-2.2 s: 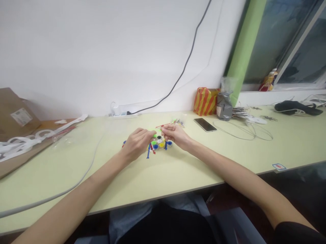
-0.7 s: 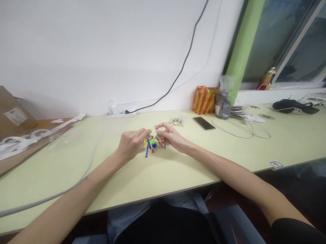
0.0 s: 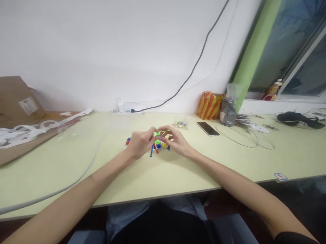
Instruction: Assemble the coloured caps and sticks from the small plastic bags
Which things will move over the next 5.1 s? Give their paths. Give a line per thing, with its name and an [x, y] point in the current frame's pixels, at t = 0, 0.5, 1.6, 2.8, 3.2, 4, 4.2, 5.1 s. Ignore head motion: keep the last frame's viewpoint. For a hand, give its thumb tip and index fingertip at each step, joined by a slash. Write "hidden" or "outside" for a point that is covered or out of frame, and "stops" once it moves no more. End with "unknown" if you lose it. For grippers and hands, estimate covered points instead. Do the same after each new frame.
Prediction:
green cap: [157, 134] [160, 137] hidden [164, 128] stops
green stick: [160, 135] [164, 137] hidden hidden [165, 127] stops
blue cap: [169, 148] [169, 148] [169, 148] [169, 133] [159, 135] [161, 133] [161, 134] [161, 138]
blue stick: [169, 144] [169, 144] [169, 144] [169, 144] [170, 142] [171, 123] [169, 121] [158, 135]
left hand: [156, 135]/[158, 133] [154, 139]/[160, 135] [150, 135]/[155, 127] [167, 142]/[166, 135] [159, 137]/[158, 137] [163, 138]/[160, 135] [163, 139]/[160, 136] [162, 138]/[157, 141]
right hand: [159, 139]/[158, 132] [156, 143]/[151, 128] [166, 130]/[166, 128] [169, 134]/[169, 135] [172, 140]/[172, 140] [172, 126]/[176, 126] [168, 128]/[171, 125] [163, 139]/[162, 138]

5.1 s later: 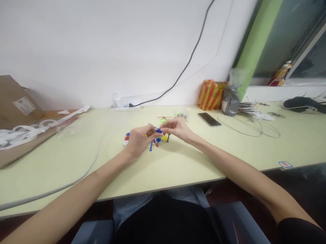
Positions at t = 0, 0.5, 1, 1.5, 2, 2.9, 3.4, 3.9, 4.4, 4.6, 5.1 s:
blue cap: [159, 131] [155, 130] [156, 131] [153, 128] [153, 130] hidden hidden [145, 120] stops
blue stick: [155, 128] [151, 129] [152, 131] [149, 130] [150, 128] [148, 120] [147, 116] [144, 119] stops
black cap: [161, 130] [161, 130] [161, 130] [161, 130] [161, 130] [161, 130] [161, 130] [161, 130] [159, 121] [157, 124] [156, 132]
left hand: [160, 132]/[155, 135] [160, 132]/[163, 128] [157, 132]/[158, 134] [155, 130]/[151, 136] [155, 131]/[149, 139] [145, 114]/[145, 119] [147, 118]/[144, 119] [132, 120]/[129, 129] [156, 129]/[155, 116] [157, 130]/[158, 123] [160, 135]/[156, 134]
right hand: [160, 132]/[160, 131] [159, 123]/[155, 131] [156, 131]/[155, 131] [156, 133]/[149, 120] [155, 134]/[149, 128] [178, 114]/[172, 109] [179, 115]/[172, 113] [162, 129]/[158, 130] [161, 119]/[160, 121] [158, 122]/[158, 125] [157, 129]/[158, 132]

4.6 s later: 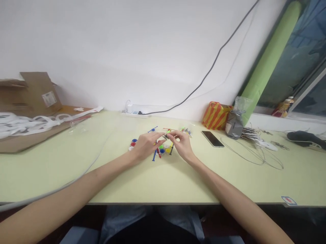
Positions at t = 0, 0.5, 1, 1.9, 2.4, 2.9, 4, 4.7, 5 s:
black cap: [166, 136] [163, 143] [161, 143] [163, 142] [164, 141] [165, 143] [164, 145] [164, 142] [164, 142]
black stick: [172, 149] [172, 149] [172, 148] [161, 137] [163, 139] [159, 138] [160, 142] [162, 141] [160, 139]
left hand: [164, 141]/[165, 135] [166, 146]/[162, 145] [163, 143]/[160, 145] [167, 149]/[168, 147] [167, 144]/[167, 137] [165, 144]/[166, 143] [166, 145]/[163, 145] [166, 144]/[164, 139] [166, 144]/[158, 143]
right hand: [167, 134]/[166, 137] [165, 140]/[165, 143] [173, 147]/[171, 148] [166, 140]/[167, 140] [165, 141]/[166, 141] stops

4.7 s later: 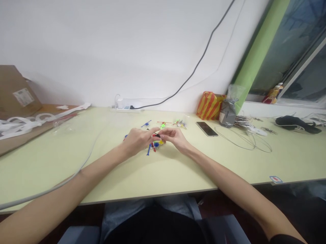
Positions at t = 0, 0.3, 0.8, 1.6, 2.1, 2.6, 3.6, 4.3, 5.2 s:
black cap: [157, 136] [158, 136] [155, 134] [153, 128] [152, 126] stops
black stick: [155, 135] [153, 133] [155, 133] [153, 127] [153, 125] stops
white cap: [161, 139] [161, 139] [161, 139] [161, 139] [162, 138] [165, 133] [157, 132] [143, 124] [133, 117]
left hand: [160, 138]/[158, 133] [160, 138]/[152, 138] [153, 132]/[153, 133] [140, 128]/[145, 127] [143, 130]/[148, 131] [153, 132]/[156, 129] [156, 134]/[157, 132] [145, 125]/[141, 121] [135, 120]/[133, 112]
right hand: [161, 137]/[159, 135] [160, 137]/[158, 134] [156, 136]/[154, 134] [158, 124]/[157, 127] [160, 135]/[158, 136] [163, 133]/[163, 136] [167, 136]/[163, 136] [172, 137]/[169, 138] [190, 115]/[187, 114]

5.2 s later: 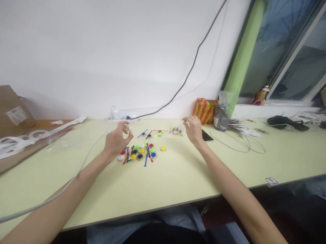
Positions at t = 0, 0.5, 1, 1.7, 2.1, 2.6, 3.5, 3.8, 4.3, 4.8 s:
white cap: [129, 129] [133, 129] [135, 130] [133, 130] [133, 130] [134, 129] [146, 133] [145, 134] [144, 134] [142, 133]
small plastic bag of coloured parts: [176, 131] [176, 131] [177, 130] [177, 130] [177, 130] [189, 124] [164, 128] [161, 128] stops
left hand: [131, 132]/[129, 124] [134, 131]/[131, 130] [135, 133]/[133, 132] [134, 132]/[133, 131] [134, 132]/[133, 132] [133, 132]/[132, 131] [145, 141]/[147, 142] [145, 139]/[146, 138] [144, 138]/[144, 135] [141, 135]/[142, 134]
right hand: [185, 123]/[182, 122] [183, 130]/[180, 131] unknown

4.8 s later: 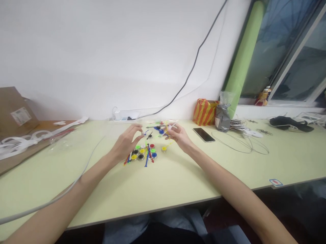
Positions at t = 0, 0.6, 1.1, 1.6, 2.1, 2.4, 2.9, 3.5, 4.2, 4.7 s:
white cap: [143, 133] [135, 130] [137, 133] [137, 133] [137, 133] [143, 136] [154, 141] [154, 141] [150, 142] [150, 144]
white stick: [150, 152] [150, 152] [150, 152] [149, 153] [151, 145] [157, 130] [158, 136] [154, 140] [148, 142] [147, 142]
small plastic bag of coloured parts: [162, 129] [179, 134] stops
left hand: [143, 135]/[143, 134] [136, 131]/[136, 130] [138, 134]/[138, 134] [138, 134]/[138, 133] [139, 134]/[138, 133] [144, 137]/[143, 136] [154, 144]/[154, 147] [153, 144]/[153, 145] [155, 142]/[147, 146] [155, 145]/[156, 147]
right hand: [168, 130]/[169, 126] [184, 137]/[179, 134] [152, 149]/[151, 150] [153, 150]/[151, 151] [154, 143]/[152, 144] [160, 128]/[161, 130] [161, 134]/[165, 136] [155, 141]/[157, 140] [151, 148]/[149, 141] [150, 149]/[149, 143]

